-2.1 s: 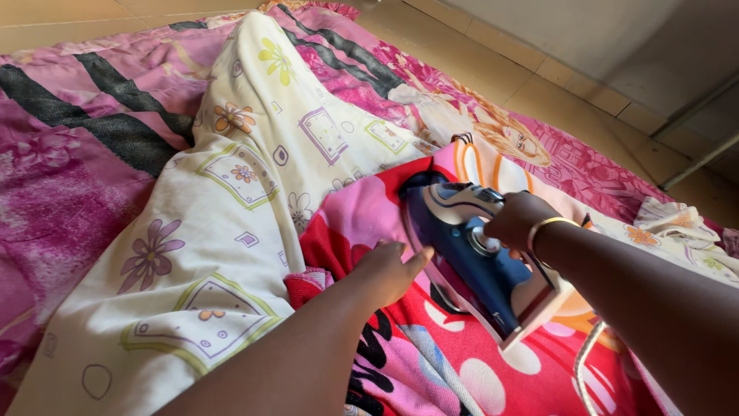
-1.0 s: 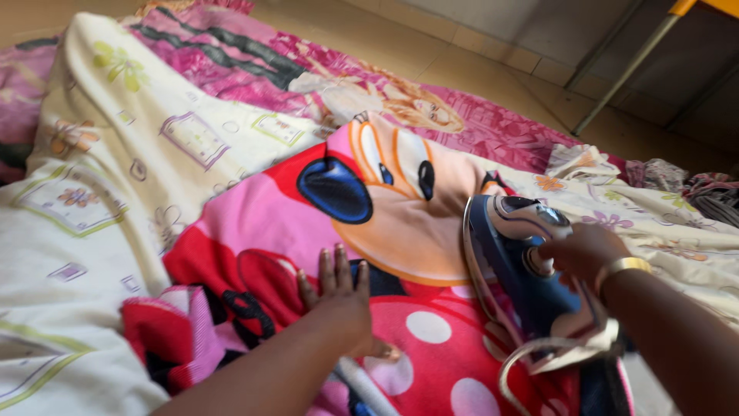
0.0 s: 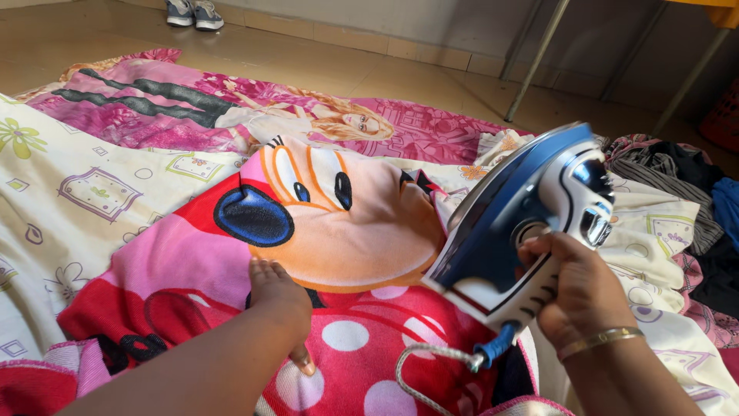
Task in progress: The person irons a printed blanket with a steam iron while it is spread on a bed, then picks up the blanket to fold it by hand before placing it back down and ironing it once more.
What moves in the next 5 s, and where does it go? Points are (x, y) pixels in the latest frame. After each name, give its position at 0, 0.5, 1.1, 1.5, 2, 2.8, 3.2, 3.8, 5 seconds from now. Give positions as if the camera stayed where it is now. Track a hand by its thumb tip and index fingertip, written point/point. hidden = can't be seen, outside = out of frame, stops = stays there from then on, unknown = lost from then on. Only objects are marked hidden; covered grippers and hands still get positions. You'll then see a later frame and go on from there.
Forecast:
blue and white steam iron: (525, 225) (561, 171) (567, 202) (583, 207) (581, 203) (572, 201) (569, 212) (569, 212) hidden
red and pink Minnie Mouse blanket: (318, 289) (318, 289) (318, 289) (318, 289) (318, 289) (318, 289) (318, 289) (334, 294) (295, 34)
left hand: (305, 372)/(281, 276) (297, 328)/(308, 280) (304, 370)/(300, 291) (307, 343)/(301, 287) (305, 367)/(302, 288) (311, 372)/(301, 291) (302, 317)/(294, 271) (209, 252)/(174, 229) outside
right hand: (535, 241)/(540, 237) (541, 214)/(560, 208) (523, 261)/(538, 263) (534, 267)/(552, 275) (538, 259)/(555, 265) (529, 260)/(568, 266) (442, 273)/(481, 239) (452, 248)/(470, 261) outside

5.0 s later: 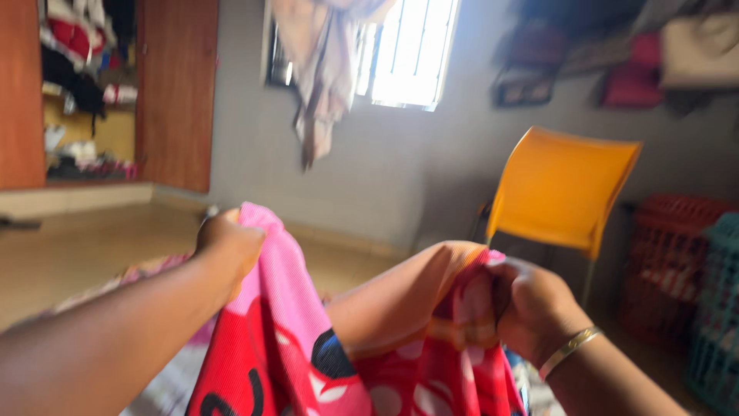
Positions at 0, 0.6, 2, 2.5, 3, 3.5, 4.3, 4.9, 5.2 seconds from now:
red and pink Minnie Mouse blanket: (364, 347) (421, 188) outside outside outside (485, 46) (496, 95) (501, 61) (512, 65)
left hand: (267, 231)/(268, 221) (285, 95)/(291, 81) outside outside outside outside outside outside outside
right hand: (490, 258)/(457, 271) (600, 130)/(562, 150) outside outside outside outside outside outside outside

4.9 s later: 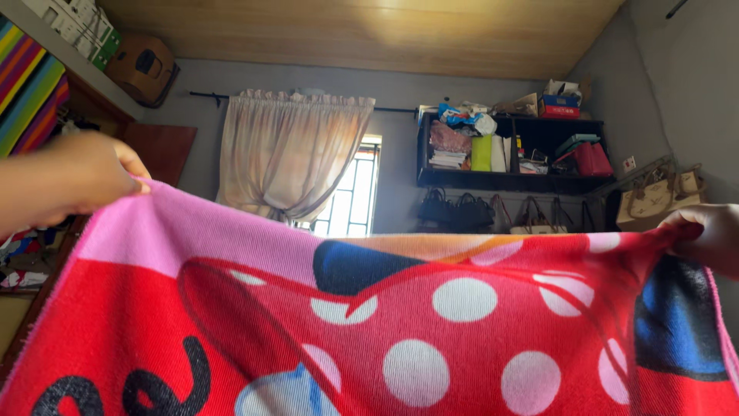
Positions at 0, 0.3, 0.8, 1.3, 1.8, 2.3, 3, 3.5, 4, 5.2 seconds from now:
red and pink Minnie Mouse blanket: (381, 324) (388, 324) (379, 302) (373, 297) (217, 305) (305, 309) (469, 300) (476, 300) (387, 304) (408, 295)
left hand: (148, 191)/(144, 191) (151, 198)/(161, 202) (112, 194)/(132, 191) (107, 165)/(106, 166) (218, 179)/(214, 188) (313, 190)/(313, 202) (316, 167)/(328, 186) (300, 159)/(325, 179) (369, 171)/(375, 189) (437, 191)/(440, 201)
right hand: (665, 245)/(653, 229) (650, 243)/(647, 232) (662, 229)/(648, 228) (655, 229)/(642, 232) (554, 230)/(544, 240) (497, 206)/(480, 215) (491, 188)/(483, 195) (499, 187)/(479, 194) (430, 192)/(419, 196) (434, 171)/(422, 169)

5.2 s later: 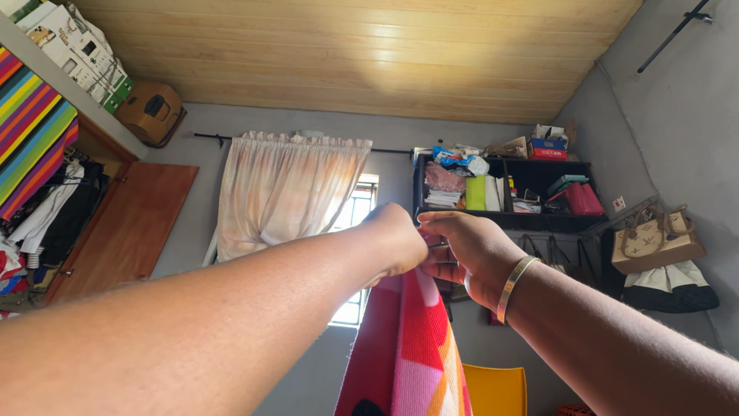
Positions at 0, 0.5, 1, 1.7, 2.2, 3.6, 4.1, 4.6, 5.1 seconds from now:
red and pink Minnie Mouse blanket: (404, 347) (394, 333) (370, 326) (349, 323) (327, 303) (334, 321) (320, 324) (350, 323) (349, 330)
left hand: (430, 241)/(434, 251) (403, 226)/(405, 228) (382, 206)/(384, 201) (373, 200)/(378, 203) (258, 171)/(254, 166) (255, 227)/(249, 224) (242, 230)/(240, 229) (277, 231)/(271, 228) (282, 228)/(290, 221)
right hand: (427, 221)/(416, 219) (412, 233)/(407, 230) (400, 306)/(374, 302) (364, 366)/(343, 368) (431, 267)/(429, 281) (463, 311)/(438, 290) (457, 297)/(463, 299) (474, 306)/(473, 306) (469, 321)/(470, 318)

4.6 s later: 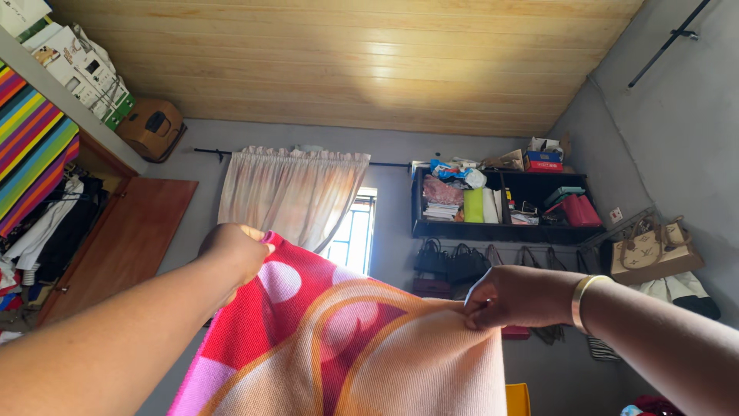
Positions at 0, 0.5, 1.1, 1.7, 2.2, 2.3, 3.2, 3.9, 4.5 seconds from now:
red and pink Minnie Mouse blanket: (346, 341) (345, 348) (330, 376) (339, 411) outside outside outside outside outside
left hand: (273, 247)/(268, 244) (279, 245)/(287, 237) (251, 268)/(264, 260) (230, 302)/(250, 291) (224, 308)/(236, 303) (226, 308)/(237, 303) (254, 305)/(263, 303) (239, 313)/(255, 315) (256, 313)/(266, 306)
right hand: (470, 324)/(469, 324) (466, 339)/(466, 335) (458, 350)/(456, 352) (455, 316)/(452, 320) (457, 337)/(448, 348) (459, 335)/(450, 345) (473, 325)/(458, 326) (477, 318)/(463, 313) (479, 324)/(463, 335)

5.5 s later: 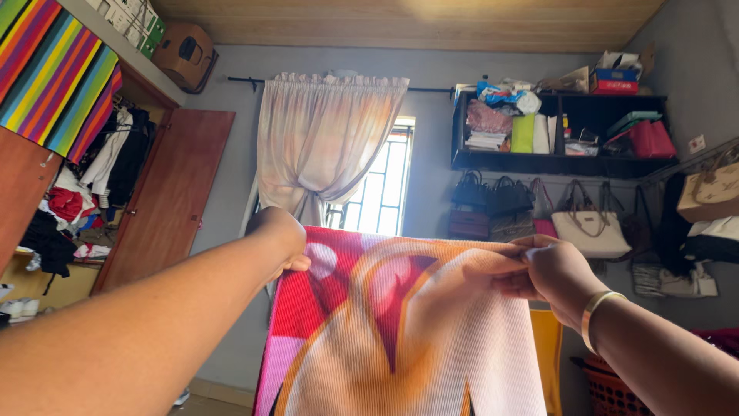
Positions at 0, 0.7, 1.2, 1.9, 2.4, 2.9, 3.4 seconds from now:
red and pink Minnie Mouse blanket: (398, 329) (343, 384) (314, 409) (314, 397) (314, 407) (324, 383) outside
left hand: (289, 247)/(298, 252) (259, 295)/(271, 291) (242, 347)/(253, 338) (241, 344)/(246, 334) (247, 339)/(257, 333) (263, 298)/(269, 289) outside
right hand: (528, 252)/(504, 250) (450, 310)/(449, 307) (400, 353)/(401, 352) (407, 350)/(408, 351) (398, 350)/(397, 345) (411, 322)/(413, 317) outside

